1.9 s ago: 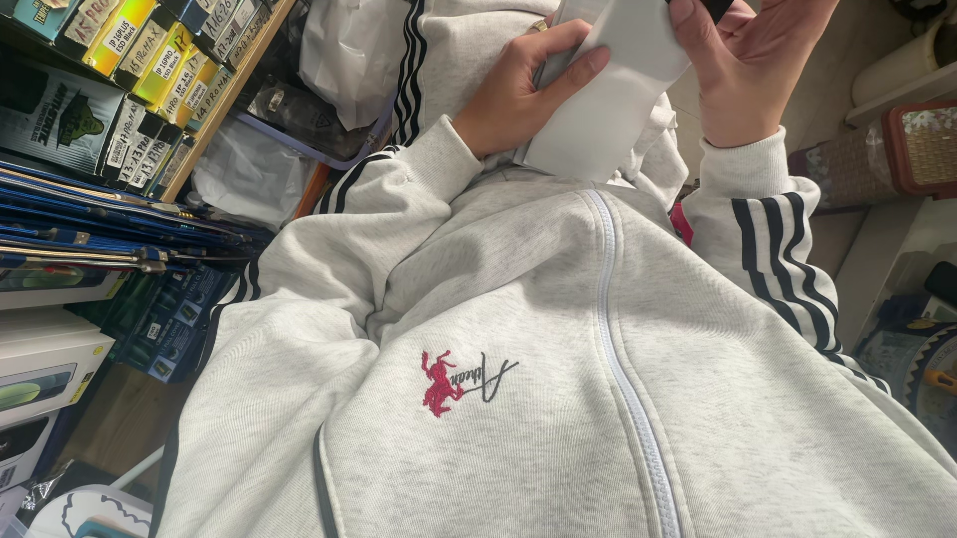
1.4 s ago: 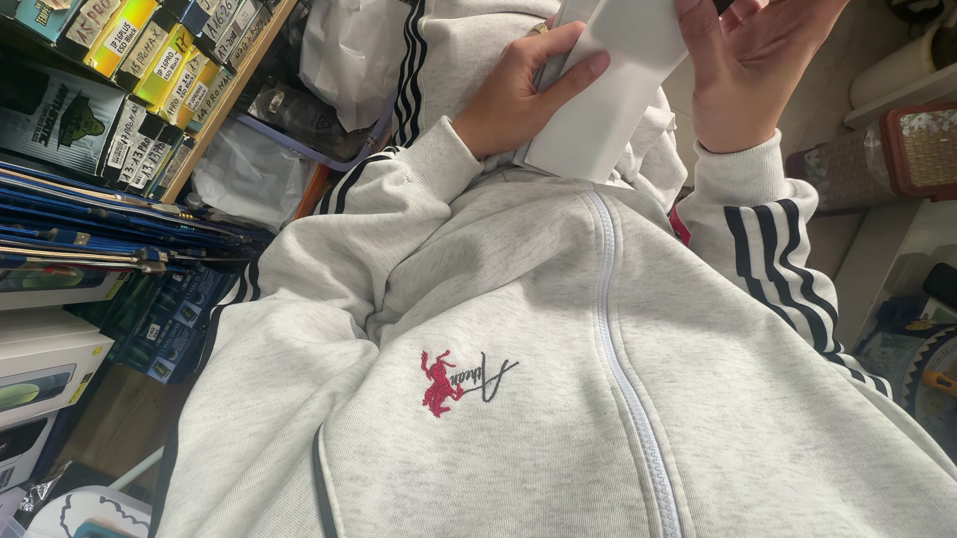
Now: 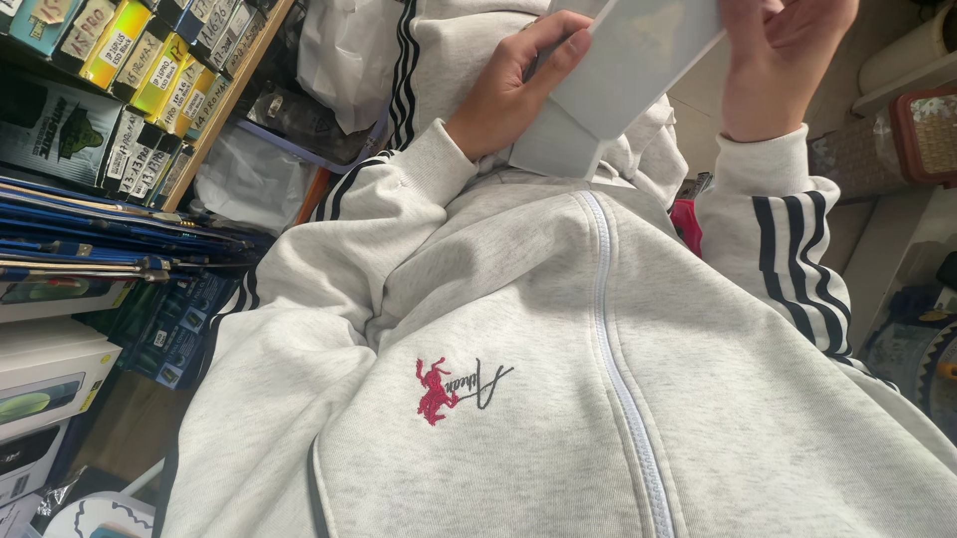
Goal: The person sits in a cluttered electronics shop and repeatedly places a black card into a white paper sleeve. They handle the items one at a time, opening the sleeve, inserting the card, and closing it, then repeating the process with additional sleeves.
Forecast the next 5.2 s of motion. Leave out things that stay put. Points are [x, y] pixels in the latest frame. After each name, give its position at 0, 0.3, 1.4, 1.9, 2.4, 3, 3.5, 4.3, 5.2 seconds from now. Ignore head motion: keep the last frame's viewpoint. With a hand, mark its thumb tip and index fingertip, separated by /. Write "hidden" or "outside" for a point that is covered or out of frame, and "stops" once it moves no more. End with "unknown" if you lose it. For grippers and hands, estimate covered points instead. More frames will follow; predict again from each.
stack of white paper sleeves: [576, 102] [574, 123] [589, 111] [588, 90] [582, 78] [598, 65] [602, 71] [585, 65] [564, 89]
black screen protector card with gold print: hidden hidden hidden hidden hidden hidden outside outside [599, 13]
translucent plastic sleeve: [652, 52] [770, 144] hidden hidden hidden hidden hidden hidden hidden
left hand: [583, 49]/[609, 49] [566, 72]/[563, 89] [583, 68]/[586, 71] [582, 59]/[601, 40] [573, 60]/[575, 1] [584, 72]/[591, 46] [584, 81]/[586, 71] [564, 55]/[587, 50] [561, 41]/[583, 31]
right hand: [738, 4]/outside [861, 136]/[887, 127] [755, 222]/[755, 219] [690, 3]/[682, 14] outside outside outside outside outside/[641, 8]

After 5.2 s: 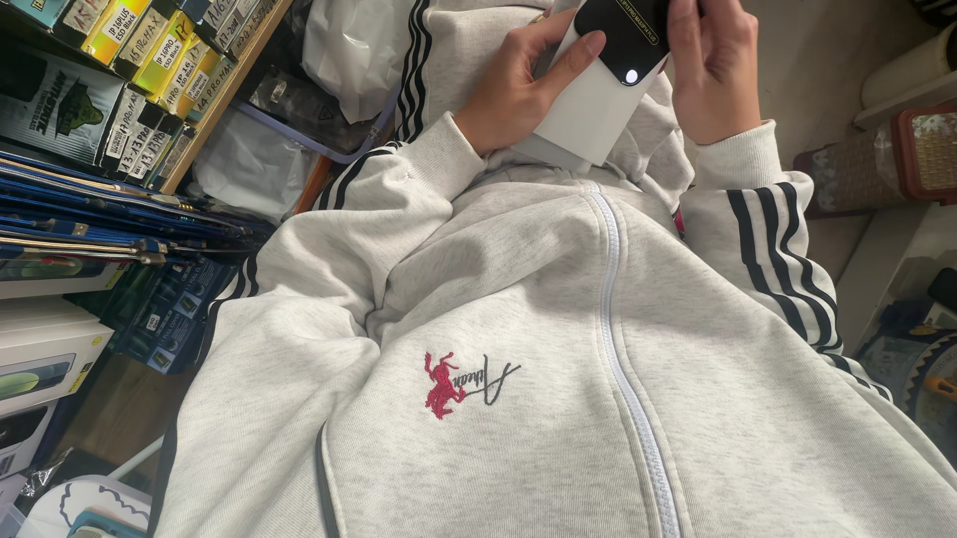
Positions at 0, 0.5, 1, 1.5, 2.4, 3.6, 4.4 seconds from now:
black screen protector card with gold print: [631, 22] [651, 19] [638, 17] [659, 16] [649, 15] [657, 23] [662, 21]
right hand: [675, 4]/[671, 20] outside [630, 58]/[609, 8] outside outside [674, 20]/outside outside

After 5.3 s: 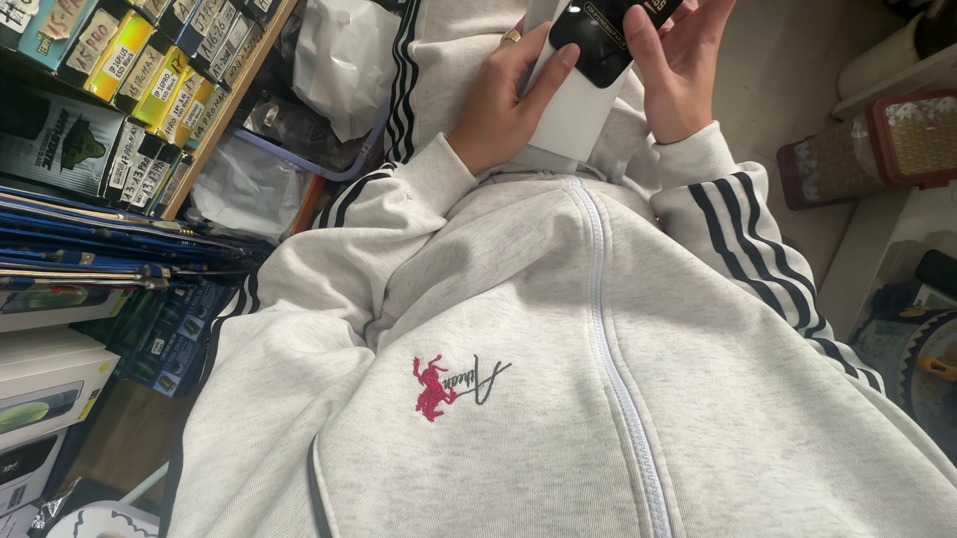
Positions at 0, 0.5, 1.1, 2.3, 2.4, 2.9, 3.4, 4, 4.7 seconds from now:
stack of white paper sleeves: [576, 93] [577, 91] [585, 12] outside outside outside outside outside outside
black screen protector card with gold print: [628, 18] [645, 9] outside outside outside outside outside outside outside
left hand: [573, 57]/[575, 56] [576, 48]/[574, 64] [580, 9]/[570, 27] outside outside outside outside outside outside
right hand: [635, 20]/outside outside outside outside outside outside outside outside outside

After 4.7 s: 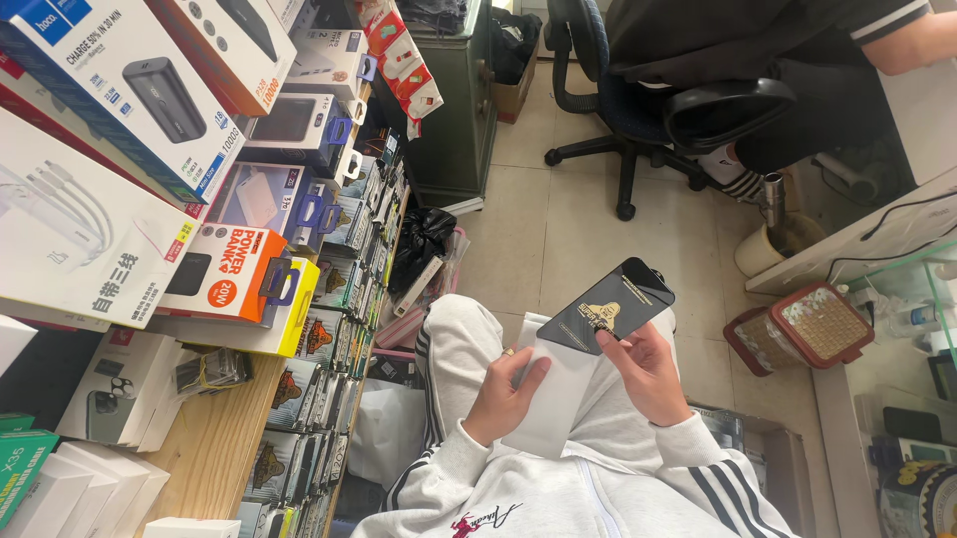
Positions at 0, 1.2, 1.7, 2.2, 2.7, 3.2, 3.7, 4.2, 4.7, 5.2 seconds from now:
stack of white paper sleeves: [550, 392] [547, 403] [543, 396] [547, 395] [563, 375] [510, 326] [516, 276] [490, 228] [469, 247] [474, 239]
black screen protector card with gold print: [606, 309] [583, 342] [570, 343] hidden hidden hidden hidden hidden hidden hidden
left hand: [546, 363]/[547, 367] [554, 377]/[558, 375] [547, 366]/[552, 364] [551, 363]/[556, 361] [554, 373]/[559, 371] [503, 326]/[506, 323] [509, 277]/[510, 273] [487, 236]/[487, 237] [466, 250]/[461, 248] [476, 239]/[465, 234]
right hand: [605, 340]/[602, 325] [585, 366]/[616, 292] [573, 382]/[586, 320] [573, 384]/[574, 353] [655, 369]/[651, 352] [668, 513]/[667, 513] [678, 486]/[673, 486] [696, 508]/[686, 504] [698, 495]/[696, 488] [703, 503]/[692, 494]

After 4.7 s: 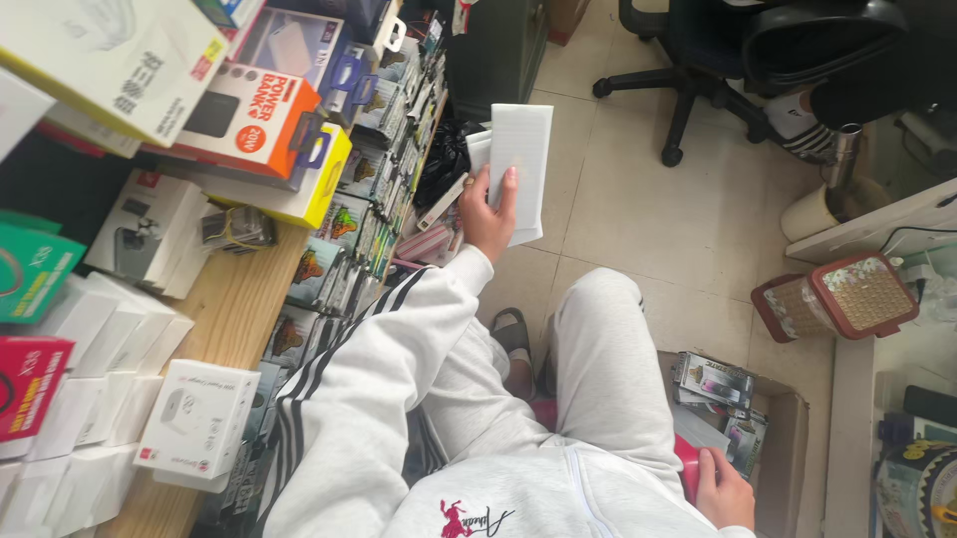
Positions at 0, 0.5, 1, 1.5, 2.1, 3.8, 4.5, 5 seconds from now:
stack of white paper sleeves: [514, 172] [519, 166] [535, 203] [517, 305] [489, 256] hidden hidden hidden
left hand: [512, 174]/[506, 173] [522, 166]/[510, 161] [536, 206]/[526, 203] [518, 310]/[513, 307] [491, 274]/[478, 265] unknown
right hand: [701, 449]/[700, 444] [706, 456]/[695, 448] [670, 394]/[677, 381] [622, 370]/[646, 345] outside/[404, 510] unknown

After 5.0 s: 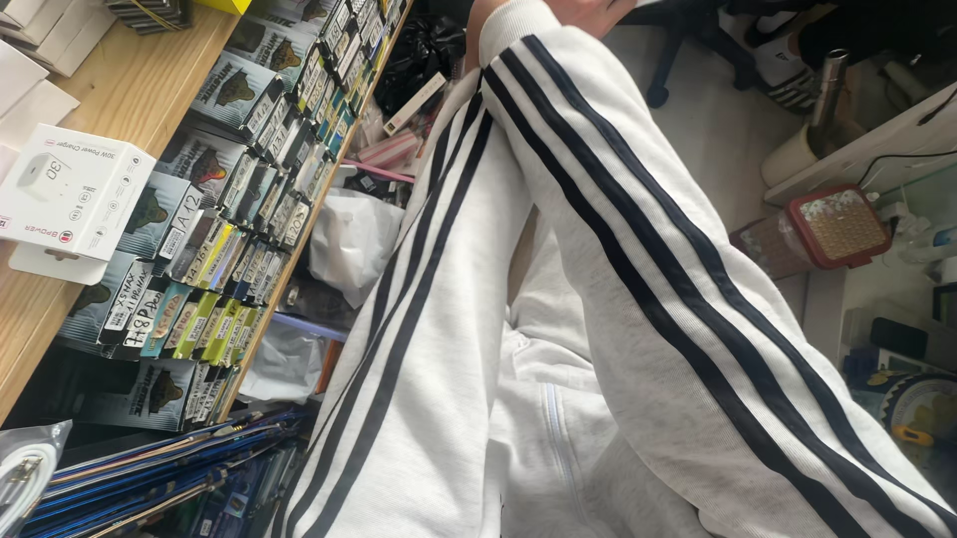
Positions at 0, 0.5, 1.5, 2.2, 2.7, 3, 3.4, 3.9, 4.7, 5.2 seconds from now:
stack of white paper sleeves: hidden [548, 156] [533, 262] [536, 273] [520, 265] [517, 267] [517, 274] [523, 272] [530, 270] [534, 273]
translucent plastic sleeve: hidden hidden [684, 261] [689, 417] hidden hidden hidden hidden hidden hidden
left hand: [596, 38]/[596, 32] [546, 191]/[538, 180] [534, 240]/[547, 243] [535, 237]/[545, 242] [519, 250]/[531, 245] [517, 250]/[530, 245] [525, 256]/[532, 247] [525, 252]/[526, 227] [537, 260]/[535, 256] [540, 263]/[540, 256]
right hand: [452, 76]/[475, 77] [448, 234]/[443, 219] [780, 279]/[776, 281] [696, 433]/[692, 425] [716, 317]/[725, 311] [601, 220]/[594, 212] [546, 239]/[551, 229] [553, 243]/[553, 230] [577, 230]/[567, 222] [591, 226]/[571, 227]

